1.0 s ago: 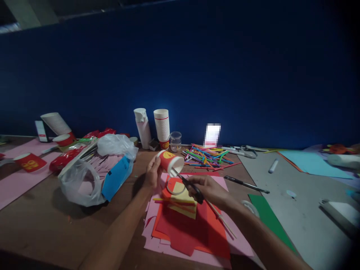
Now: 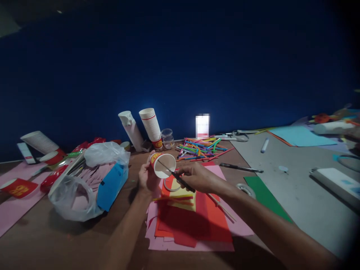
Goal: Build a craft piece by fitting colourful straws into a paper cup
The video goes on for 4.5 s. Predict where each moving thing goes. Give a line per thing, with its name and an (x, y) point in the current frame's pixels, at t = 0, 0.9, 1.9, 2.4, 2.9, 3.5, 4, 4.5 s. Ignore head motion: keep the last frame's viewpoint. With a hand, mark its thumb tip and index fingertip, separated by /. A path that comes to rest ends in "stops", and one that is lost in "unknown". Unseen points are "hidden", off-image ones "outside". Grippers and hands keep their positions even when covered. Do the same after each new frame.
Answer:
red and white paper cup: (163, 165) (170, 165) (165, 169) (165, 166) (178, 184) (197, 203) (188, 190) (181, 180)
black-handled scissors: (177, 176) (173, 171) (179, 165) (176, 162) (179, 160) (188, 146) (190, 141) (190, 147)
left hand: (150, 163)/(152, 151) (159, 163)/(163, 155) (165, 170)/(168, 168) (158, 164)/(164, 169) (164, 164)/(172, 163) (206, 225)/(198, 178) unknown
right hand: (181, 180)/(174, 181) (183, 177)/(182, 179) (180, 165)/(175, 155) (177, 166)/(173, 159) (178, 162)/(175, 155) (189, 154)/(188, 145) (190, 150)/(191, 143) (188, 152)/(188, 145)

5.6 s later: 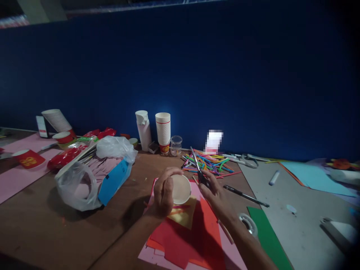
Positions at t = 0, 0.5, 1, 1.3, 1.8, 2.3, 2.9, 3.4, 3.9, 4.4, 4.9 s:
red and white paper cup: (179, 190) (183, 182) (184, 179) (186, 186) (184, 180) (187, 180) (193, 179) (194, 172) (165, 148) (169, 150) (164, 148)
black-handled scissors: (200, 172) (196, 165) (199, 160) (202, 163) (200, 162) (199, 160) (204, 157) (206, 156) (193, 173) (189, 173) (188, 172)
left hand: (170, 176)/(181, 172) (174, 165)/(184, 161) (164, 164)/(181, 162) (162, 170)/(182, 167) (170, 156)/(181, 161) (173, 163)/(185, 164) (184, 177)/(194, 167) (192, 182)/(197, 186) (160, 150)/(162, 151) (168, 151)/(170, 154) (166, 153)/(170, 154)
right hand: (201, 182)/(201, 170) (192, 177)/(196, 166) (198, 176)/(199, 162) (199, 182)/(202, 166) (200, 177)/(201, 165) (200, 174)/(200, 163) (203, 172)/(204, 160) (207, 167)/(207, 157) (201, 171)/(194, 178) (197, 174)/(196, 186) (196, 176)/(188, 174)

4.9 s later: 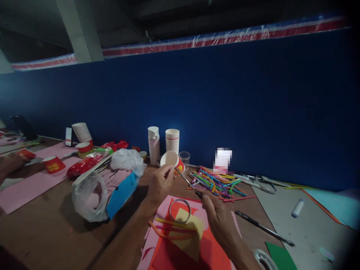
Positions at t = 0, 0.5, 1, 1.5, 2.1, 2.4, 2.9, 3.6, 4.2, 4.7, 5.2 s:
red and white paper cup: (173, 164) (172, 161) (173, 161) (173, 161) (174, 164) (174, 166) (175, 167) (174, 168) (179, 168) stops
black-handled scissors: (196, 191) (194, 191) (196, 192) (194, 199) (195, 200) (195, 192) (195, 193) (196, 191) (196, 201) (196, 201) (198, 189)
left hand: (174, 169)/(178, 170) (175, 170)/(178, 168) (175, 171)/(178, 171) (174, 170)/(178, 172) (175, 171)/(178, 175) (175, 173)/(179, 176) (176, 172)/(179, 176) (177, 170)/(180, 172) (179, 175)/(184, 170) stops
right hand: (204, 196)/(196, 193) (204, 199)/(196, 195) (204, 200)/(197, 196) (204, 199)/(198, 215) (201, 198)/(196, 214) (204, 203)/(198, 195) (204, 202)/(197, 199) (202, 201)/(197, 194) (204, 198)/(193, 207) (202, 198)/(191, 203) (201, 200)/(200, 190)

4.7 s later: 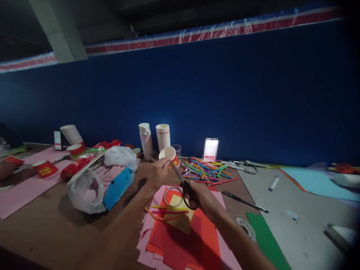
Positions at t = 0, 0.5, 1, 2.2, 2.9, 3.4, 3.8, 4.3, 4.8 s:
red and white paper cup: (169, 158) (169, 159) (167, 158) (190, 182) (184, 171) (173, 175) (177, 178) (174, 171) (171, 170)
black-handled scissors: (184, 184) (186, 175) (186, 186) hidden (202, 166) (201, 187) (196, 191) (195, 192) (191, 195)
left hand: (169, 162)/(173, 159) (170, 162)/(172, 157) (167, 161)/(169, 158) (180, 174)/(182, 177) (179, 175)/(184, 175) (176, 175)/(177, 175) (179, 180)/(179, 184) (173, 174)/(176, 175) (171, 170)/(174, 170)
right hand: (189, 180)/(180, 187) (189, 184)/(188, 176) (189, 181)/(189, 194) (199, 172)/(189, 174) (200, 176)/(204, 163) (208, 192)/(202, 186) (203, 195)/(198, 190) (201, 198)/(197, 192) (196, 201)/(192, 195)

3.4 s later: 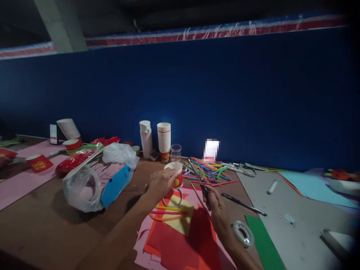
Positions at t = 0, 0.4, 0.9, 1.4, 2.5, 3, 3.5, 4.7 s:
black-handled scissors: (202, 188) (196, 192) (195, 193) (191, 196) (190, 192) (188, 196) (190, 192) (189, 189)
left hand: (177, 175)/(178, 175) (180, 180)/(180, 184) (173, 174)/(177, 175) (171, 170)/(174, 169) (174, 171)/(176, 176) stops
right hand: (209, 194)/(203, 188) (204, 196)/(198, 191) (202, 199)/(197, 193) (196, 202)/(192, 196) (193, 204)/(191, 193) (198, 196)/(186, 198) (196, 202)/(190, 195) (193, 199)/(188, 191)

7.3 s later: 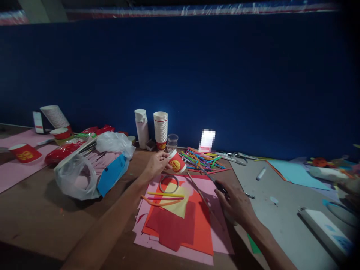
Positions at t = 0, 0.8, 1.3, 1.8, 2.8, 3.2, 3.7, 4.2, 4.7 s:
red and white paper cup: (176, 162) (175, 164) (176, 169) (181, 173) (167, 164) (156, 163) (158, 165) (158, 162) (155, 162)
black-handled scissors: (218, 185) (223, 191) (226, 191) (230, 195) stops
left hand: (171, 158)/(171, 159) (171, 171)/(172, 172) (169, 174)/(170, 176) (170, 177)/(173, 179) (166, 174)/(163, 156) (156, 168)/(153, 155) (158, 170)/(155, 157) (158, 167)/(155, 156) (154, 165)/(150, 154)
right hand: (218, 191)/(216, 182) (231, 200)/(226, 191) (233, 195)/(229, 190) (189, 189)/(190, 165) (184, 178)/(182, 170) (182, 188)/(179, 190) (177, 201)/(180, 201) (179, 204)/(180, 204) (176, 199)/(178, 199)

